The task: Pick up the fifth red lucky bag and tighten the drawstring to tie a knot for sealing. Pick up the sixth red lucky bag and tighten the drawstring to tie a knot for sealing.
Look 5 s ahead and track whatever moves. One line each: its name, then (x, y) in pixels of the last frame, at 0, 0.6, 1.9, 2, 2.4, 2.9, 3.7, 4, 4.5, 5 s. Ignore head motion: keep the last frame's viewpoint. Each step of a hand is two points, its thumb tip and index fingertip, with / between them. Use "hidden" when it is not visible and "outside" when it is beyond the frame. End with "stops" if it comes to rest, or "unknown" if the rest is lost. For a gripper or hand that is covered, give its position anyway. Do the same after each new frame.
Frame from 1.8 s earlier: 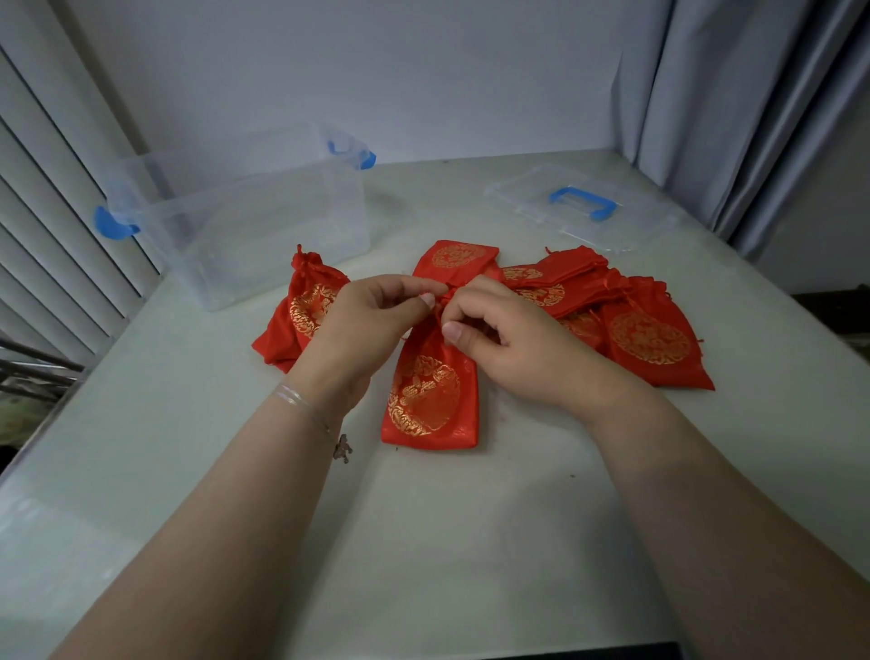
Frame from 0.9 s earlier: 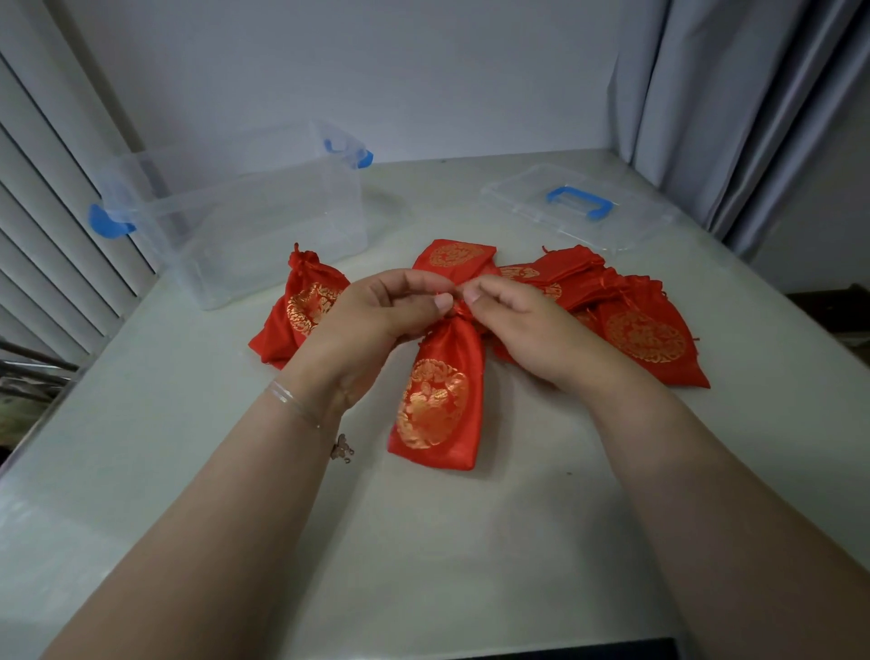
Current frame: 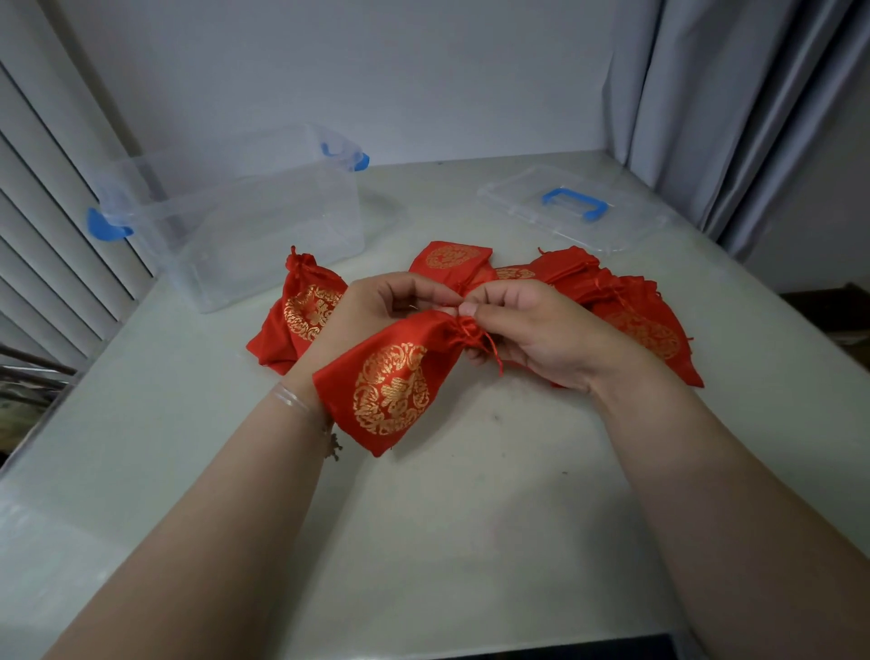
red drawstring bag with gold emblem: (394, 378) (414, 374) (433, 366) (430, 366) (422, 350) (425, 379) (460, 351) (462, 327) (409, 387) (325, 333)
left hand: (459, 321)/(459, 303) (449, 310)/(451, 300) (443, 301)/(446, 296) (439, 305)/(444, 299) (466, 310)/(459, 299) (434, 314)/(448, 304) (465, 303)/(464, 300) (447, 294)/(446, 301) (453, 330)/(437, 297) (314, 291)/(294, 276)
right hand: (457, 311)/(457, 323) (462, 302)/(462, 307) (455, 293)/(452, 301) (459, 282)/(451, 298) (463, 302)/(455, 314) (444, 301)/(451, 308) (469, 318)/(461, 307) (475, 303)/(471, 307) (456, 297)/(450, 291) (451, 334)/(433, 331)

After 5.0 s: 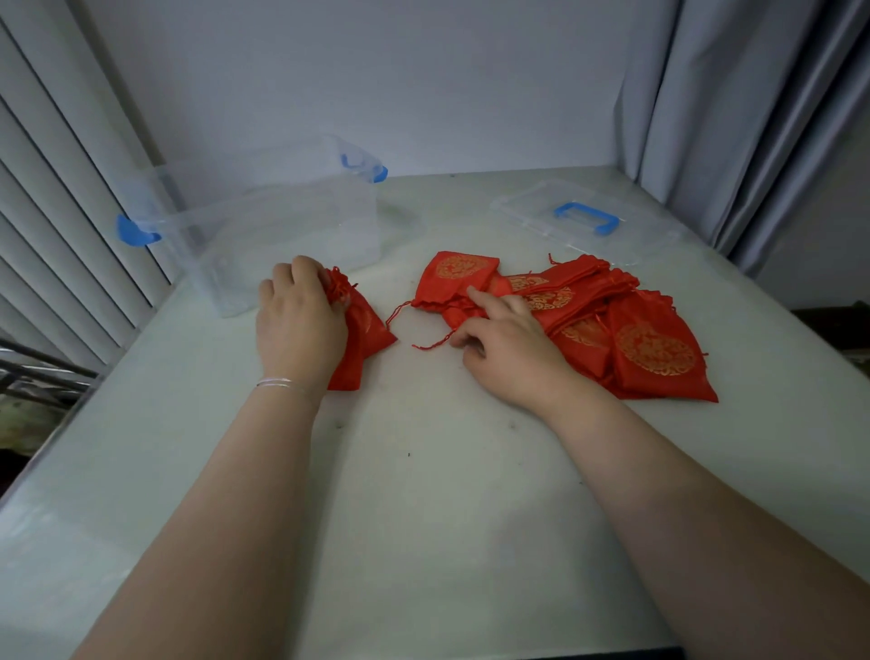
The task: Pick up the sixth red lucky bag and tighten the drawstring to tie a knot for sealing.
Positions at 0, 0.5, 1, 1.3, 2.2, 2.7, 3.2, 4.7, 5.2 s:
red drawstring bag with gold emblem: (455, 276) (450, 284) (461, 275) (472, 292) (483, 353) (507, 387) (507, 398) (507, 400) (497, 379)
left hand: (334, 298)/(315, 284) (417, 324)/(416, 299) (420, 297)/(419, 300) (430, 266)/(409, 301) (387, 290)/(407, 299) (491, 303)/(494, 335) (470, 338)/(488, 288) (476, 329)/(480, 330) (457, 318)/(463, 301)
right hand: (466, 343)/(449, 340) (464, 330)/(462, 315) (500, 273)/(492, 259) (529, 246)/(529, 236) (487, 277)/(504, 279) (476, 313)/(480, 317) (463, 299)/(465, 334) (508, 290)/(508, 313) (496, 312)/(485, 334)

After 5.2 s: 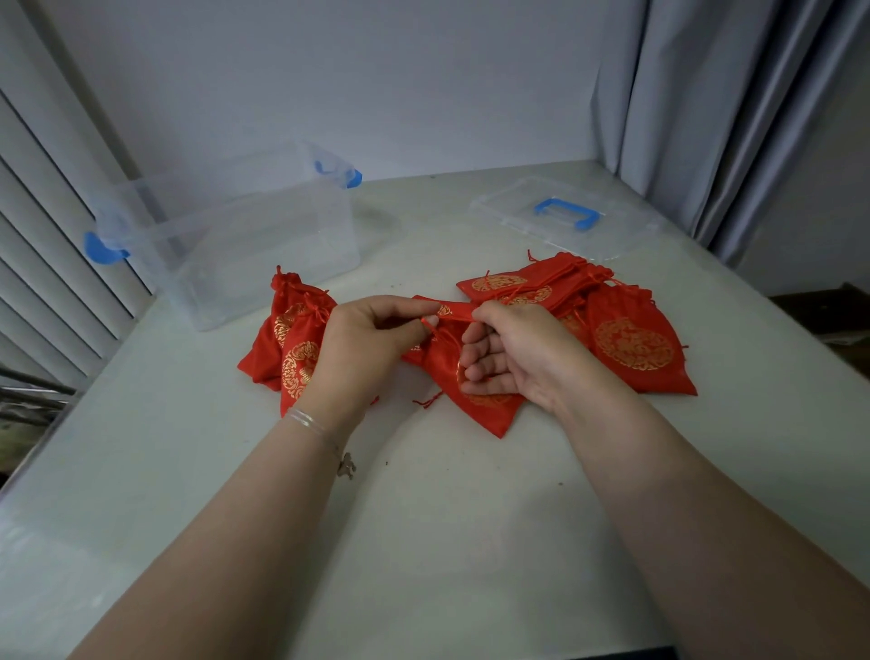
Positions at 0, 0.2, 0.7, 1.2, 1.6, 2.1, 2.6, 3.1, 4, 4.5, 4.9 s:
red drawstring bag with gold emblem: (466, 384) (481, 373) (431, 397) (425, 395) (432, 399) (414, 376) (418, 406) (412, 423) (432, 439) (437, 410) (447, 404)
left hand: (430, 323)/(435, 305) (422, 329)/(440, 318) (412, 325)/(433, 299) (416, 306)/(425, 299) (428, 311)/(436, 300) (419, 289)/(421, 293) (434, 310)/(421, 298) (437, 324)/(432, 343) (454, 358)/(451, 353) (425, 329)/(427, 326) (427, 337)/(425, 324)
right hand: (470, 315)/(458, 337) (480, 316)/(482, 319) (443, 329)/(439, 316) (444, 312)/(441, 315) (448, 310)/(450, 314) (459, 318)/(459, 329) (461, 320)/(460, 326) (440, 323)/(438, 322) (433, 328)/(433, 330) (451, 315)/(461, 327) (461, 315)/(467, 330)

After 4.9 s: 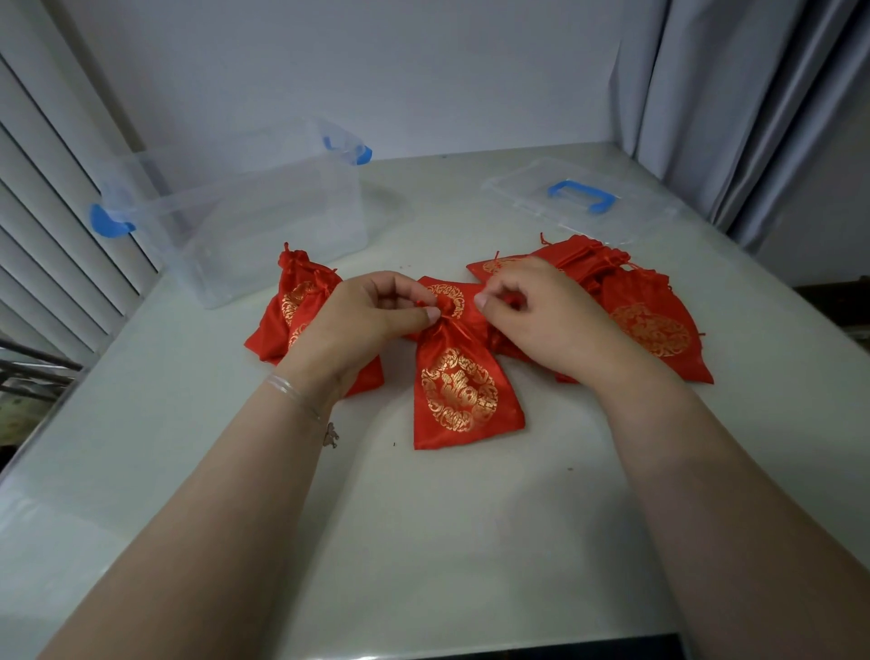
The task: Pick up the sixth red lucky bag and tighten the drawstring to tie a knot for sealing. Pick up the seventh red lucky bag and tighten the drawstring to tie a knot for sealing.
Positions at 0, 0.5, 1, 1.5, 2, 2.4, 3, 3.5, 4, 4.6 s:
red drawstring bag with gold emblem: (459, 385) (426, 374) (428, 373) (431, 374) (440, 353) (367, 320) (352, 322) (317, 315) stops
red drawstring bag with gold emblem: (450, 299) (450, 299) (450, 299) (450, 299) (450, 299) (450, 299) (436, 299) (458, 323) (412, 343) (405, 341)
left hand: (438, 318)/(436, 304) (445, 312)/(442, 301) (445, 299)/(457, 290) (453, 304)/(460, 296) (439, 290)/(437, 290) (334, 247)/(323, 244) (347, 284)/(308, 250) (462, 281)/(461, 263) (361, 242)/(389, 259) (309, 268)/(338, 277)
right hand: (474, 296)/(479, 312) (450, 307)/(458, 317) (461, 286)/(469, 309) (466, 306)/(460, 304) (478, 286)/(481, 286) (485, 334)/(447, 300) (464, 319)/(454, 319) (477, 260)/(466, 267) (451, 283)/(448, 307) (507, 263)/(511, 293)

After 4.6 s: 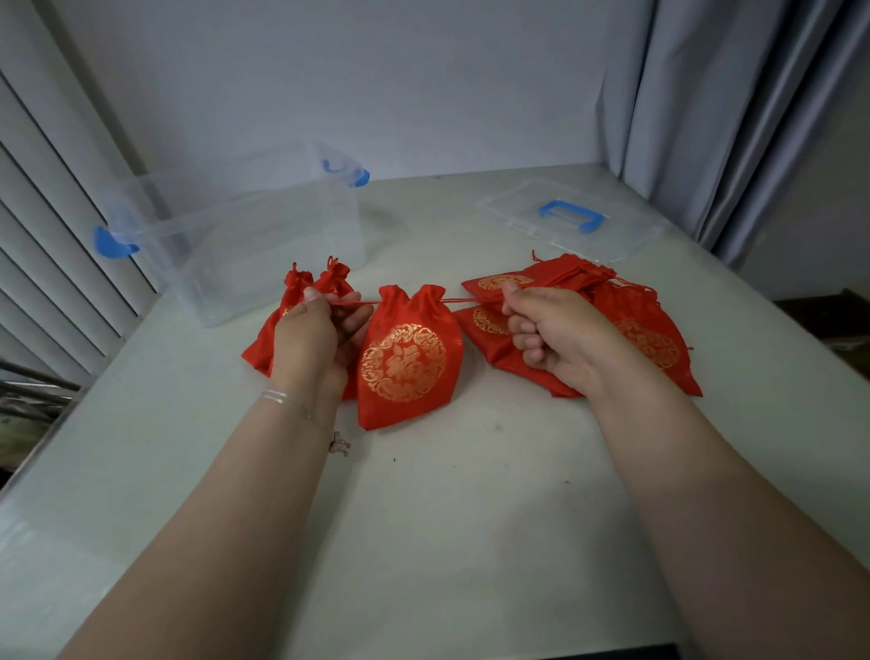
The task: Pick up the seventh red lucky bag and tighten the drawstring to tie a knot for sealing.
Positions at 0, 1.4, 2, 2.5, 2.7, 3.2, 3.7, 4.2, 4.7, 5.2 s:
red drawstring bag with gold emblem: (408, 359) (442, 402) (427, 408) (428, 412) (430, 413) (451, 393) (487, 408) (435, 376) (457, 389) (477, 383)
left hand: (310, 287)/(337, 295) (466, 344)/(453, 292) (448, 348)/(454, 314) (459, 355)/(456, 341) (457, 336)/(456, 338) (428, 317)/(440, 311) (457, 340)/(449, 326) (442, 318)/(452, 309) (450, 310)/(457, 307) (442, 307)/(461, 309)
right hand: (501, 281)/(506, 309) (448, 310)/(443, 315) (445, 309)/(433, 319) (478, 289)/(474, 299) (485, 284)/(484, 297) (452, 310)/(450, 322) (459, 330)/(449, 331) (461, 304)/(464, 317) (463, 318)/(451, 318) (467, 305)/(468, 312)

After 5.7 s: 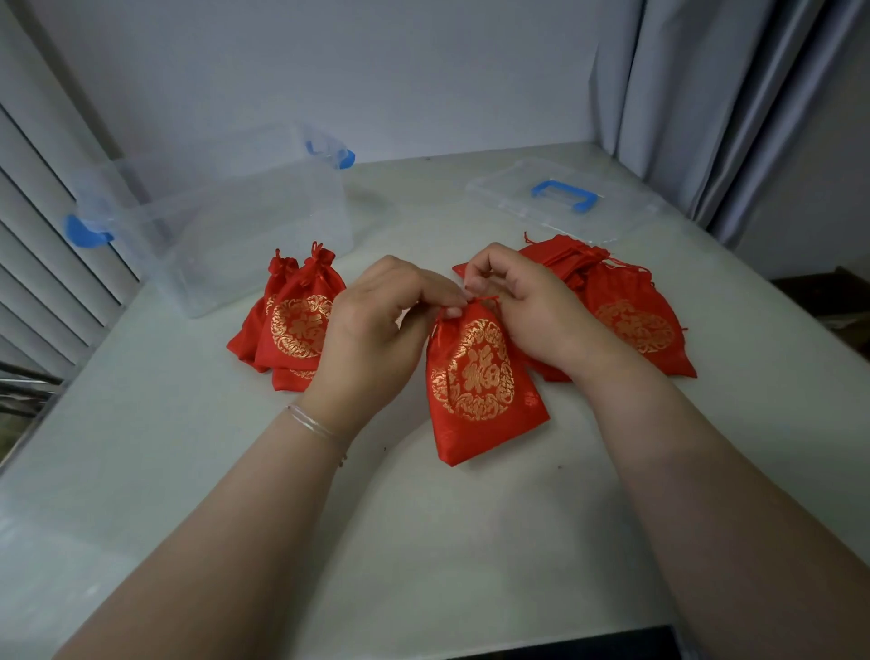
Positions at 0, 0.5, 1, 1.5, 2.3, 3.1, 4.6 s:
red drawstring bag with gold emblem: (477, 377) (420, 397) (435, 417) (451, 417) (446, 417) (415, 380) (429, 368)
left hand: (440, 295)/(459, 299) (433, 295)/(416, 290) (426, 292)/(423, 335) (440, 345)/(447, 339) (454, 332)/(454, 331) (433, 302)/(442, 291) (438, 294)/(450, 285)
right hand: (466, 279)/(467, 290) (448, 304)/(453, 312) (429, 319)/(436, 322) (430, 316)/(435, 320) (451, 292)/(433, 316) (451, 282)/(460, 301) (443, 278)/(446, 290)

